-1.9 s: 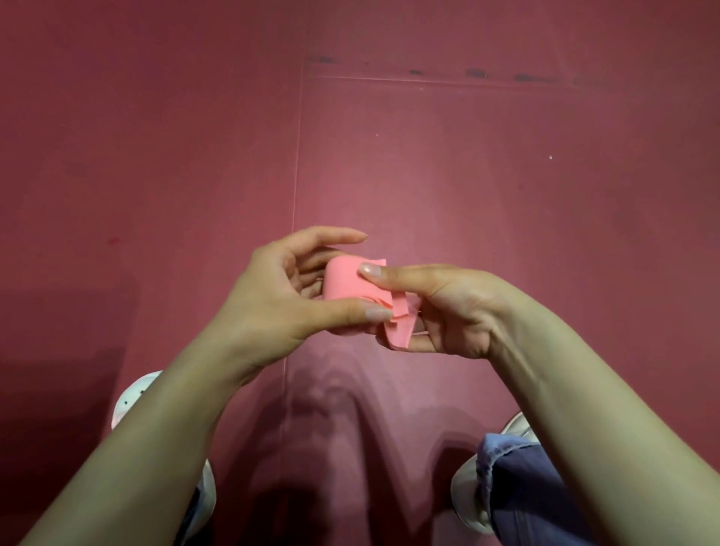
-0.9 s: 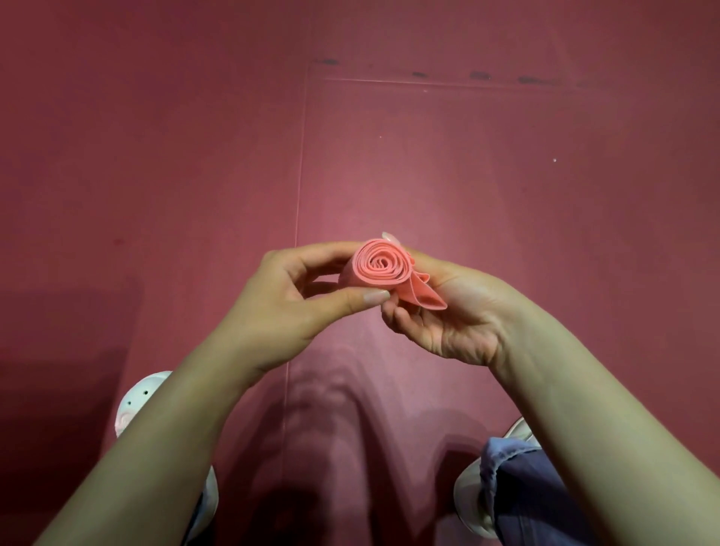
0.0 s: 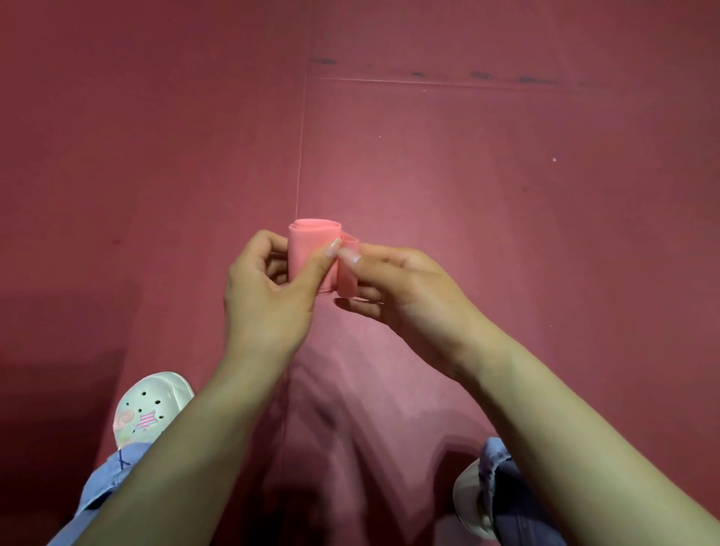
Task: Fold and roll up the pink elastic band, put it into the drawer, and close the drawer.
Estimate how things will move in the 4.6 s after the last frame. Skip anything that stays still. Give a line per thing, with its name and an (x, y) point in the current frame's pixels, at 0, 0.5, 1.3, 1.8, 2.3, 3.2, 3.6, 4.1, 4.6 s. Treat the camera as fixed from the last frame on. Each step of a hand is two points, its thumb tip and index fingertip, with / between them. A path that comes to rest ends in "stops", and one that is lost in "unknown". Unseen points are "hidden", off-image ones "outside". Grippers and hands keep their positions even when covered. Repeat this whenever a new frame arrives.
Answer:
pink elastic band: (317, 256) (354, 267) (326, 263) (315, 296) (307, 283) (300, 280) (315, 302) (325, 260) (299, 271)
left hand: (334, 240)/(306, 263) (319, 227)/(356, 276) (318, 232)/(344, 246) (322, 259)/(344, 275) (305, 249)/(322, 258) (294, 241)/(312, 257) (325, 269)/(341, 283) (289, 227)/(341, 246) (295, 297)/(316, 264)
right hand: (339, 260)/(313, 268) (333, 287)/(339, 257) (332, 288)/(318, 240) (335, 310)/(344, 283) (316, 298)/(317, 273) (318, 290)/(307, 277) (325, 317)/(331, 246) (328, 277)/(337, 246) (303, 300)/(311, 273)

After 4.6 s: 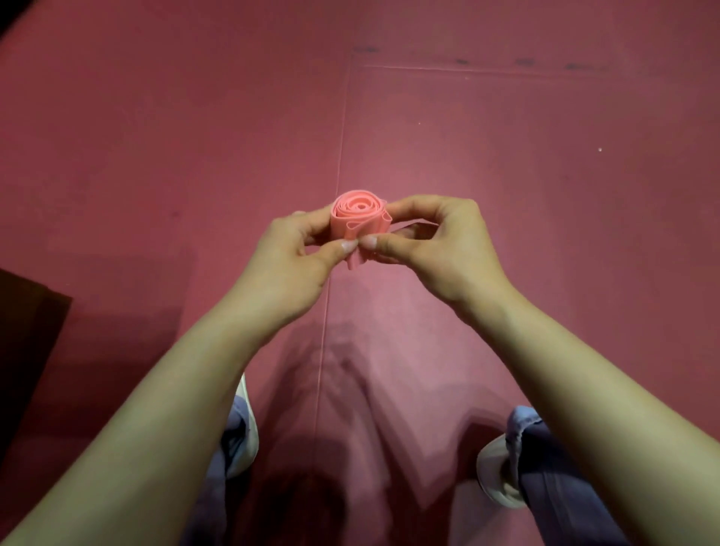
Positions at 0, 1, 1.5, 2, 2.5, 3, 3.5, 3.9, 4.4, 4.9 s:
pink elastic band: (360, 221) hidden hidden hidden hidden hidden hidden outside outside hidden

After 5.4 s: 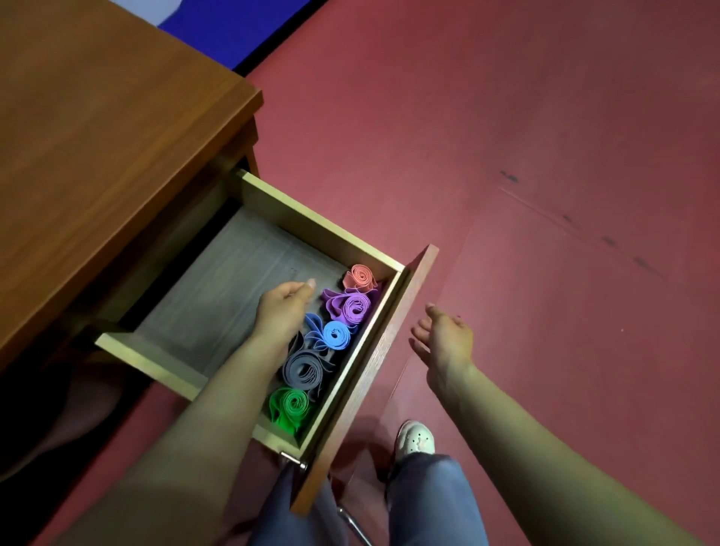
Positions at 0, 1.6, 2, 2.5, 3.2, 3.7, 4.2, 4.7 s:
wooden drawer: (264, 315) (271, 305) (259, 300) (248, 291) (192, 256) (179, 248) (166, 241) (174, 245)
left hand: (310, 279)/(314, 285) (265, 383)/(253, 431) (258, 355)/(239, 415) (228, 334)/(247, 340) (41, 309)/(129, 317) (41, 261)/(103, 290) (38, 257)/(107, 292) outside/(68, 294)
right hand: (425, 308)/(422, 308) (349, 271)/(352, 290) (328, 260)/(334, 280) (302, 259)/(305, 269) (211, 215)/(206, 216) (209, 218)/(193, 200) (141, 167)/(161, 201) (108, 153)/(157, 192)

